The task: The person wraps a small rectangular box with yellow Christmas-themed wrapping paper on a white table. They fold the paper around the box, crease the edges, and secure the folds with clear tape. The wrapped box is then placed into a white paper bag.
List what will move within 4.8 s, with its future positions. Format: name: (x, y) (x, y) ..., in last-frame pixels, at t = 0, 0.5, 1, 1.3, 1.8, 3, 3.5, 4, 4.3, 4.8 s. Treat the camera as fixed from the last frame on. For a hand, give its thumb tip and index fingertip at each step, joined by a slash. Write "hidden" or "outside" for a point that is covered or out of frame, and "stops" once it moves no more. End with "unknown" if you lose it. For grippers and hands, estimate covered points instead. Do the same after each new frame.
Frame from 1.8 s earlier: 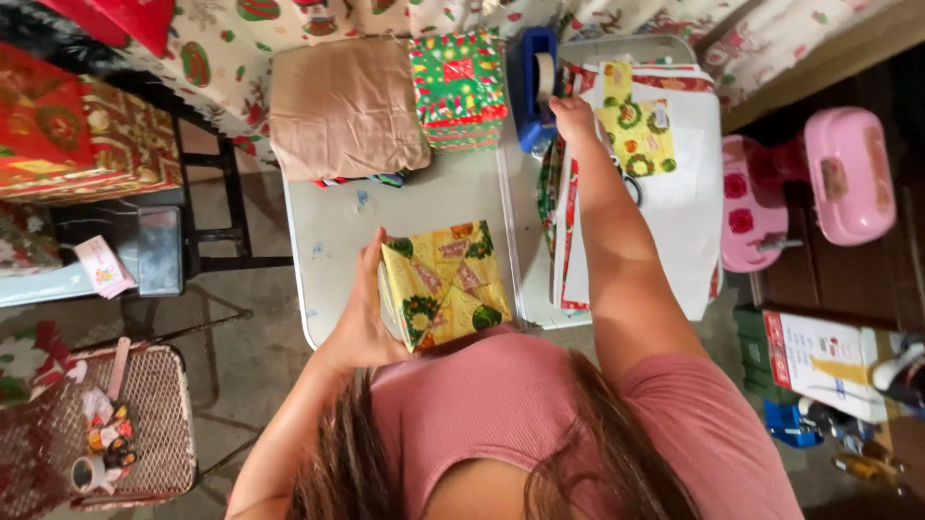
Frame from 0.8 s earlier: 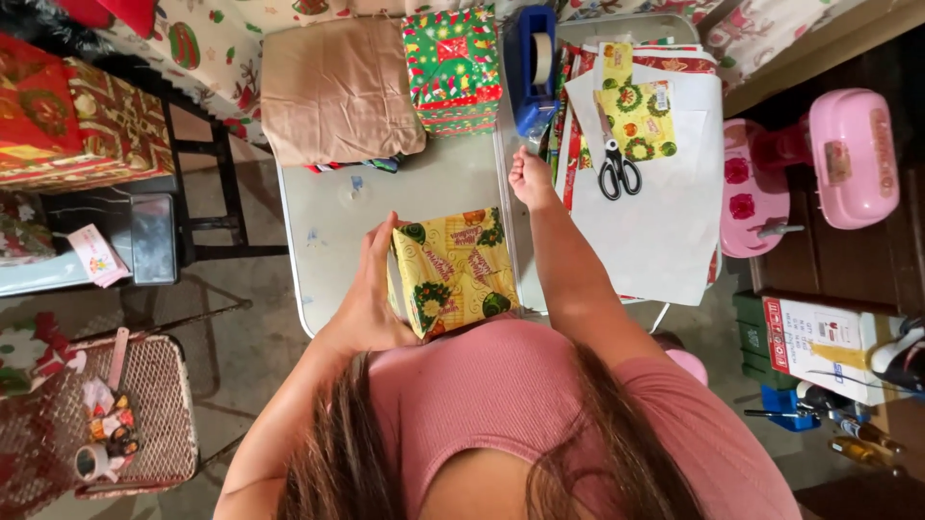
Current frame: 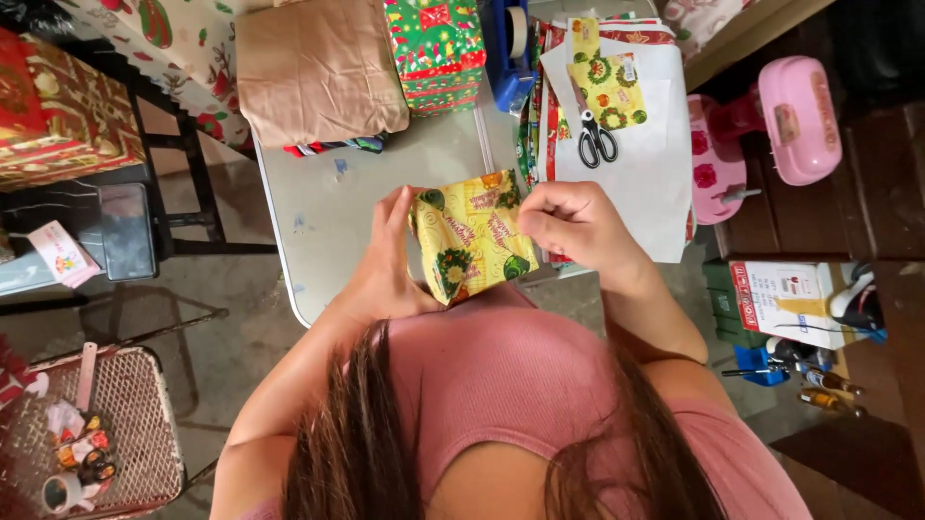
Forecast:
box in yellow Christmas wrapping paper: (473, 235) (464, 249) (466, 251) (465, 250) (463, 255) (478, 270) (453, 214) (416, 163) (370, 173) (431, 208)
left hand: (462, 305)/(408, 184) (464, 316)/(414, 201) (458, 313)/(421, 204) (449, 307)/(423, 203) (464, 316)/(436, 216) (460, 323)/(436, 212) (459, 259)/(445, 113) (331, 234)/(266, 201) (390, 226)/(354, 185) (428, 271)/(356, 189)
right hand: (519, 220)/(524, 235) (507, 249)/(512, 266) (504, 255)/(515, 270) (502, 254)/(517, 270) (502, 264)/(531, 280) (443, 245)/(492, 219) (466, 257)/(458, 144) (499, 204)/(488, 181) (462, 243)/(459, 183) (448, 233)/(459, 167)

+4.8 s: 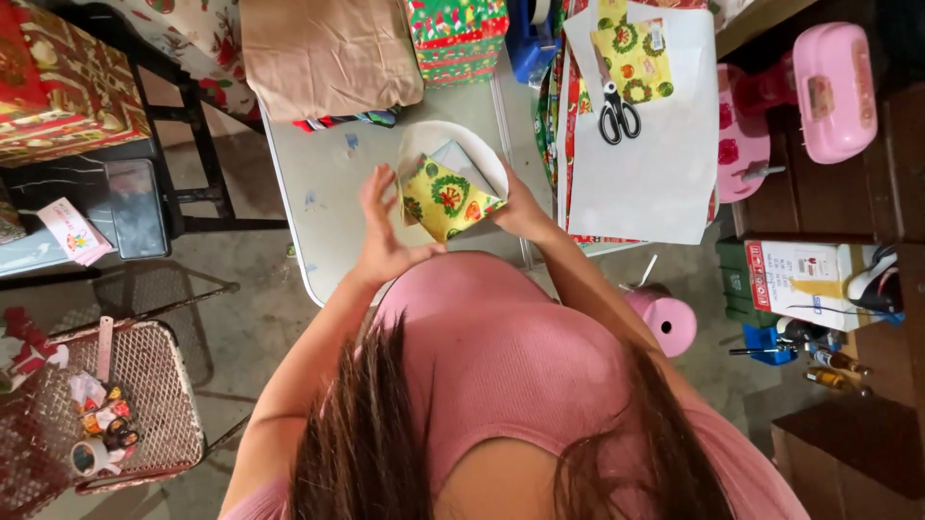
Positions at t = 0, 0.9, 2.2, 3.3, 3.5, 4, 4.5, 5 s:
box in yellow Christmas wrapping paper: (449, 188) (444, 190) (445, 191) (465, 189) (465, 187) (463, 183) (458, 180) (446, 169)
left hand: (447, 254)/(373, 169) (370, 194)/(359, 132) (435, 249)/(416, 171) (453, 202)/(448, 188) (457, 191)/(449, 177) (447, 166)/(448, 161) (439, 170)/(440, 159) (447, 203)/(454, 183)
right hand: (467, 214)/(480, 146) (464, 210)/(450, 197) (465, 248)/(474, 195) (498, 239)/(501, 234) (497, 241)/(501, 238) (492, 245)/(490, 243) (457, 247)/(446, 220) (437, 228)/(451, 215)

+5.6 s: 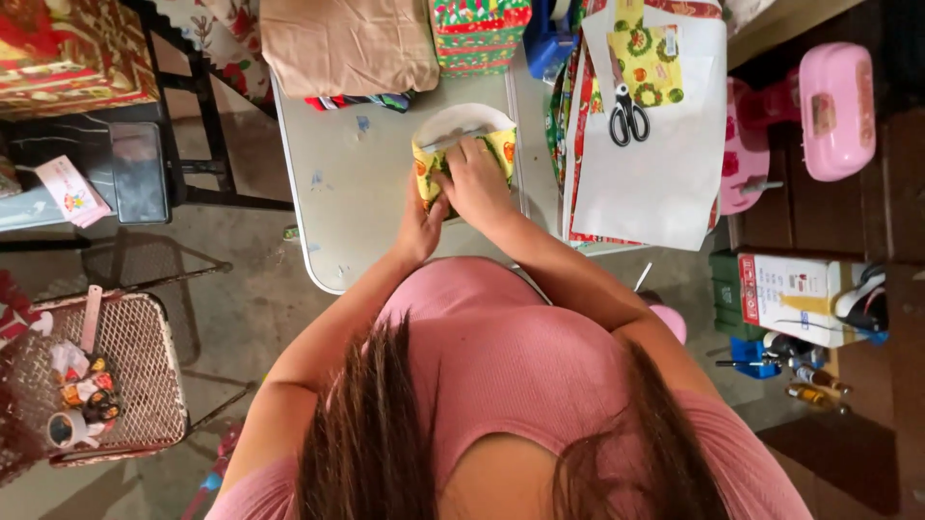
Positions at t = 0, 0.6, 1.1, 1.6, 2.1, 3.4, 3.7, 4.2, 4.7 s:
left hand: (454, 188)/(422, 149) (442, 189)/(441, 192) (423, 154)/(405, 137) (455, 206)/(458, 157) (488, 184)/(490, 151) (499, 172)/(493, 134) (475, 165)/(487, 132) (465, 203)/(490, 147) (477, 183)/(484, 160)
right hand: (432, 175)/(451, 159) (449, 190)/(445, 167) (449, 198)/(447, 166) (472, 215)/(455, 174) (503, 200)/(506, 181) (519, 112)/(513, 87) (487, 178)/(506, 156) (489, 170)/(508, 167) (500, 177)/(505, 149)

